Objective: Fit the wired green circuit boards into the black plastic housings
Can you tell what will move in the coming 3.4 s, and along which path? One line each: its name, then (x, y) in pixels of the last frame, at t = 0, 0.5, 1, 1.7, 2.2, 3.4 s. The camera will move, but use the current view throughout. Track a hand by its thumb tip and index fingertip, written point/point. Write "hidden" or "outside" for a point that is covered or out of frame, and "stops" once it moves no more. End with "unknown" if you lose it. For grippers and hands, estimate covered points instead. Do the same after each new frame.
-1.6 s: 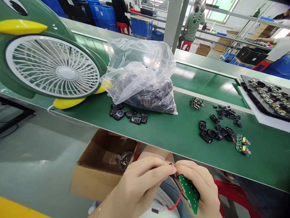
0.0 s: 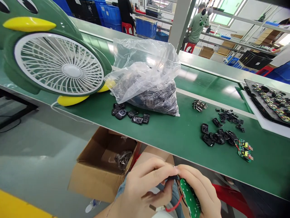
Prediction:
black plastic housing: (173, 178) (174, 179) (174, 182) (159, 162) (160, 166) (160, 182)
wired green circuit board: (190, 197) (194, 201) (196, 200) (181, 160) (183, 166) (182, 206)
left hand: (165, 176)/(180, 175) (167, 178)/(180, 174) (166, 179)/(182, 178) (168, 164)/(169, 157) (167, 168)/(168, 159) (167, 180)/(161, 173)
right hand: (183, 184)/(177, 173) (184, 187)/(178, 175) (185, 189)/(179, 177) (169, 158)/(162, 156) (168, 166)/(165, 169) (175, 197)/(167, 187)

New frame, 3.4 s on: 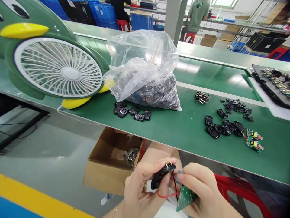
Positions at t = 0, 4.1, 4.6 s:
black plastic housing: (162, 175) (168, 130) (164, 128)
wired green circuit board: (186, 197) (198, 131) (198, 131)
wired green circuit board: (253, 136) (274, 141) (202, 133)
wired green circuit board: (255, 145) outside (223, 142)
left hand: (169, 172)/(163, 167) (171, 132)/(171, 127) (166, 129)/(167, 122)
right hand: (178, 189)/(170, 179) outside (243, 135)/(222, 133)

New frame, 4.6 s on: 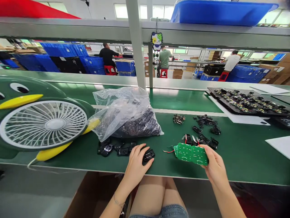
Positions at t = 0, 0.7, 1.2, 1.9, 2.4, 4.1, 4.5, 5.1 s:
wired green circuit board: (184, 152) (159, 174) (156, 169) (129, 164) (126, 173) hidden (182, 205) (174, 195)
wired green circuit board: (200, 156) (173, 173) (170, 169) (167, 152) (170, 130) stops
left hand: (150, 157)/(150, 149) (161, 174)/(160, 169) (157, 170)/(157, 166) (132, 163)/(128, 166) (129, 170)/(127, 171) unknown
right hand: (204, 147)/(195, 149) (166, 173)/(164, 173) (164, 168)/(163, 165) (159, 148)/(158, 148) (169, 128)/(168, 128) unknown

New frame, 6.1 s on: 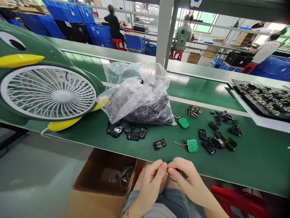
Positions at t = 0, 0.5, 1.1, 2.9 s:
wired green circuit board: (179, 174) (181, 171) (179, 145) hidden
left hand: (165, 162)/(160, 179) (163, 162)/(162, 177) (156, 148)/(158, 141) unknown
right hand: (169, 169)/(166, 178) (168, 166)/(169, 172) (171, 142)/(172, 144) unknown

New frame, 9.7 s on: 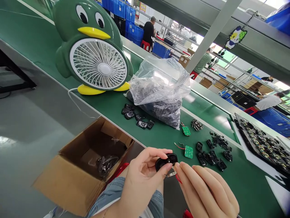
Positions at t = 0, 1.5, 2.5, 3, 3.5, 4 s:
black plastic housing: (166, 162) (175, 170) (165, 165) (167, 169) (166, 166) (169, 169)
left hand: (170, 163)/(167, 159) (165, 176)/(177, 177) (164, 170)/(173, 164) (164, 173)/(172, 171) (165, 170)/(172, 163) (165, 171)/(175, 168)
right hand: (184, 179)/(175, 173) (187, 171)/(181, 171) (180, 170)/(174, 173) (180, 170)/(175, 177) (178, 169)/(175, 169) (179, 169)/(178, 174)

